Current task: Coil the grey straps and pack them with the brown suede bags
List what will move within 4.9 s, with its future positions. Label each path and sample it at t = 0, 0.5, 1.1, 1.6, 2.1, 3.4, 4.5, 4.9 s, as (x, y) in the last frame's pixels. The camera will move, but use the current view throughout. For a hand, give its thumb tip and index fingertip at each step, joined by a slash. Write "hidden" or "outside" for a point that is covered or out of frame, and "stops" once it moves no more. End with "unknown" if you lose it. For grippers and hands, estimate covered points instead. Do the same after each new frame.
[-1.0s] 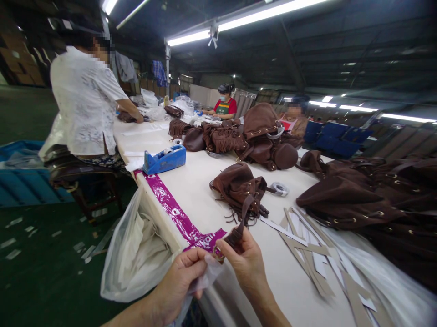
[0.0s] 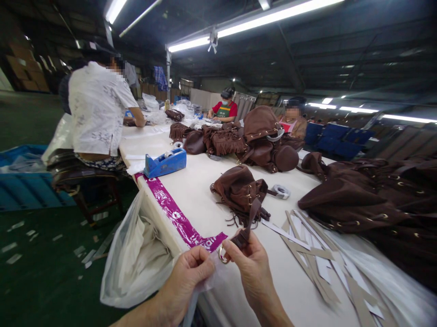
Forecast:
brown bag strap with metal ring: (244, 235) (242, 235) (242, 232) (237, 231) (247, 230) (251, 236) (273, 238) (267, 240)
clear plastic sleeve: (206, 280) (207, 281) (212, 279) (218, 278) (227, 273) (249, 275) (270, 290) (255, 291)
left hand: (219, 262)/(206, 271) (216, 263)/(205, 271) (224, 252)/(221, 260) (233, 252)/(233, 266) (242, 244)/(239, 262) (265, 262)/(257, 240) (275, 263)/(273, 257) (272, 257)/(261, 252)
right hand: (224, 240)/(232, 242) (221, 241)/(232, 242) (221, 243)/(228, 238) (231, 237)/(231, 245) (242, 228)/(245, 236) (255, 253)/(253, 255) (257, 257)/(257, 260) (266, 263)/(261, 253)

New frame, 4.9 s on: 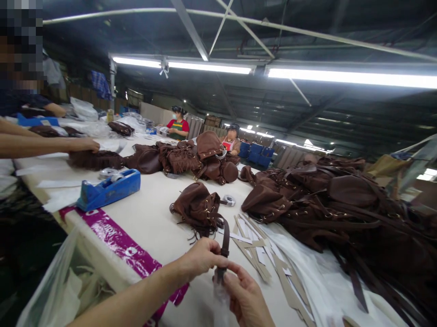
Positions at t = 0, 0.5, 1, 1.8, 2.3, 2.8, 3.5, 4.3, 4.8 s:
brown bag strap with metal ring: (225, 248) (227, 246) (229, 246) (233, 250) (233, 250) (234, 249) (213, 247) (220, 248) (219, 248)
clear plastic sleeve: (221, 300) (223, 292) (220, 295) (226, 294) (223, 287) (221, 282) (191, 286) (201, 288) (202, 287)
left hand: (229, 262)/(222, 261) (222, 270)/(229, 263) (228, 257)/(227, 259) (230, 275)/(237, 268) unknown
right hand: (226, 269)/(221, 262) (227, 263)/(222, 255) (230, 261)/(230, 272) (231, 262)/(231, 270) unknown

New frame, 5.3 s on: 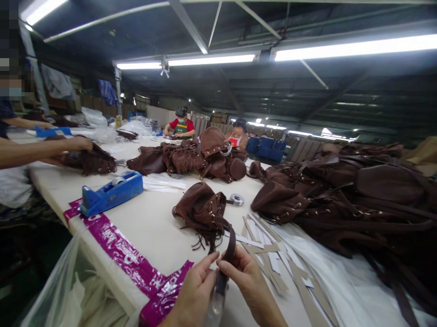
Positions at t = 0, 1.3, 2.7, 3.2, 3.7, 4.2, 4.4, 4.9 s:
brown bag strap with metal ring: (229, 252) (222, 273) (220, 274) (214, 260) (206, 256) (206, 257) (209, 259) (212, 264)
clear plastic sleeve: hidden outside outside (197, 303) (193, 298) (196, 294) (195, 300) (202, 295)
right hand: (219, 262)/(219, 258) (224, 276)/(226, 288) (225, 289)/(228, 305) (217, 249)/(214, 252) (202, 249)/(206, 254) (204, 242)/(214, 250) (207, 246)/(215, 252) (210, 239)/(210, 247)

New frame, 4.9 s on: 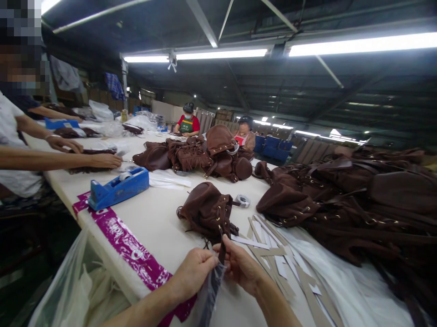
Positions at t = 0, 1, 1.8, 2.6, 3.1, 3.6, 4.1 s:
brown bag strap with metal ring: (219, 265) (206, 279) (205, 277) (208, 284) (232, 280) (268, 256) (267, 216)
clear plastic sleeve: (210, 296) (204, 294) (203, 283) (208, 284) (232, 280) (268, 256) (267, 216)
left hand: (219, 260)/(211, 272) (211, 239)/(206, 247) (214, 230)/(224, 232) (226, 243)/(230, 252) (233, 233)/(241, 243) (245, 244)/(259, 235) (257, 220)/(254, 234)
right hand: (219, 240)/(218, 248) (214, 235)/(220, 244) (221, 233)/(224, 241) (232, 229)/(227, 239) (234, 322)/outside (279, 264)/(264, 273) (267, 216)/(258, 209)

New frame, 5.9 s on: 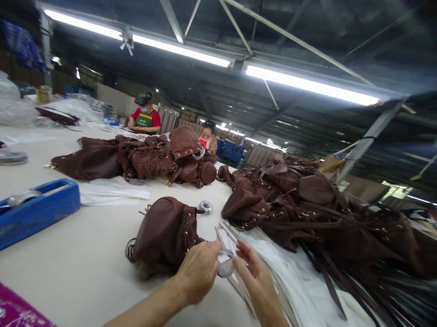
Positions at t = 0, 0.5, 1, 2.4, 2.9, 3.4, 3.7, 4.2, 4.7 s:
brown bag strap with metal ring: (226, 263) (224, 266) (221, 262) (201, 228) (200, 234) (211, 239) stops
clear plastic sleeve: (226, 263) (224, 266) (221, 262) (202, 226) (202, 232) (213, 237) stops
grey-brown paper strip: hidden hidden hidden (232, 269) (232, 264) (219, 254) (206, 233) (204, 232) (202, 232)
left hand: (214, 260)/(219, 264) (220, 265)/(227, 255) (222, 265)/(225, 253) (203, 222)/(202, 230) (205, 226)/(202, 233) (212, 235)/(205, 231) (212, 238)/(205, 226) (213, 239)/(205, 234) (214, 240)/(206, 239)
right hand: (235, 258)/(233, 244) (228, 260)/(220, 254) (226, 260)/(220, 264) (222, 258)/(219, 259) (236, 245)/(233, 253) (218, 248)/(221, 263) (212, 240)/(210, 248) stops

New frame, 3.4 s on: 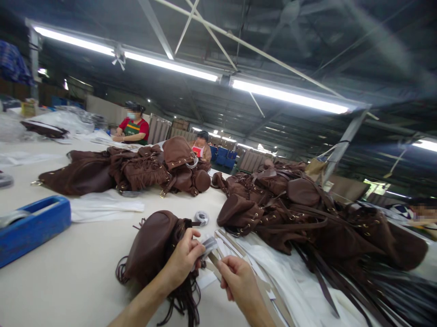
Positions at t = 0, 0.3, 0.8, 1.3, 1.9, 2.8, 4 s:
brown bag strap with metal ring: (208, 248) (208, 249) (206, 249) (206, 251) (206, 254) (210, 249) (208, 266)
clear plastic sleeve: (209, 246) (209, 247) (208, 247) (207, 249) (206, 252) (210, 249) (208, 266)
grey-brown paper strip: (216, 263) (203, 242) (200, 241) (198, 242) (199, 241) (208, 245) (209, 262)
left hand: (208, 244)/(201, 240) (208, 247)/(201, 235) (209, 248)/(201, 244) (210, 248)/(203, 248) (210, 250)/(207, 253) (213, 259)/(214, 262) (210, 268)/(207, 272)
right hand: (214, 257)/(218, 271) (208, 249)/(207, 258) (206, 250)/(205, 262) (207, 252)/(207, 261) (208, 251)/(215, 253) (213, 259)/(214, 265) (214, 261)/(209, 268)

